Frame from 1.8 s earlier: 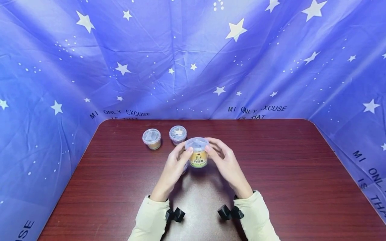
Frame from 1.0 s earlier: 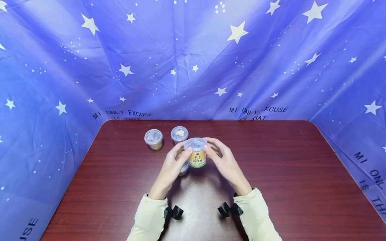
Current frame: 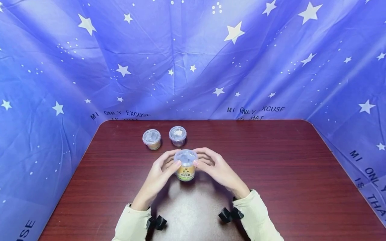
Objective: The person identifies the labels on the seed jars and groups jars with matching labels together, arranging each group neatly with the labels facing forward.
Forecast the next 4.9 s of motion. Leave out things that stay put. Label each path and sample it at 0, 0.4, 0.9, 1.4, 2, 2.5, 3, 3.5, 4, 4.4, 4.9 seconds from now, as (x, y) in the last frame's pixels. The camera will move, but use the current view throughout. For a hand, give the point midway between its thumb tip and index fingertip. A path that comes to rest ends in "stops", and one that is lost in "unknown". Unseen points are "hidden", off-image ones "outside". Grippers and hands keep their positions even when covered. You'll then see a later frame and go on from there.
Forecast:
clear seed jar with yellow label: (186, 165) (181, 178) (178, 188) (176, 192) stops
left hand: (183, 158) (177, 172) (175, 186) (174, 191) (169, 186) (164, 163) (167, 145) (170, 139) (172, 137) (173, 135) (175, 136)
right hand: (195, 158) (188, 173) (184, 187) (182, 193) (186, 187) (191, 168) (190, 149) (190, 141) (188, 136) stops

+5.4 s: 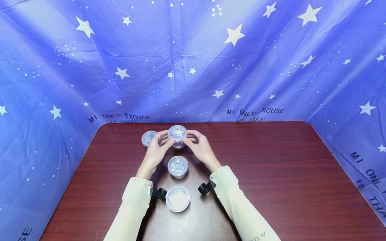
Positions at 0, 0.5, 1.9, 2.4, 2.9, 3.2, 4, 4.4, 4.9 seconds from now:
clear seed jar with purple label: (177, 137) (180, 138) (200, 156) stops
left hand: (174, 135) (176, 136) (197, 151) (201, 154) (200, 152) stops
right hand: (186, 136) (189, 137) (206, 150) (206, 150) (209, 147) stops

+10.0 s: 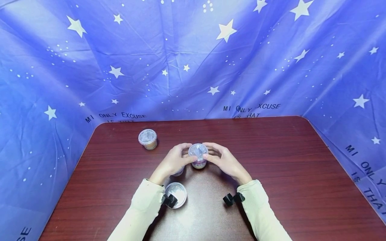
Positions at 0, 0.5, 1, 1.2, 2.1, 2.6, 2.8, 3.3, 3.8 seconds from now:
left hand: (197, 151) (197, 153) (198, 154) (197, 154) (175, 140) (155, 137) (150, 136) (144, 135) (143, 137)
right hand: (205, 150) (205, 153) (205, 155) (205, 154) (193, 143) (177, 139) (172, 137) (164, 134) (159, 134)

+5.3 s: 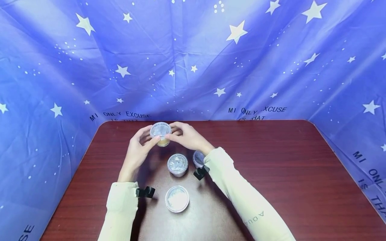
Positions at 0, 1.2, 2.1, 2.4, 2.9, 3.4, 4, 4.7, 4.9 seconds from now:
clear seed jar with yellow label: (161, 134) (193, 153) (203, 156) stops
left hand: (158, 132) (189, 146) (197, 150) (200, 151) (196, 150) (198, 150) stops
right hand: (168, 133) (199, 147) (209, 149) stops

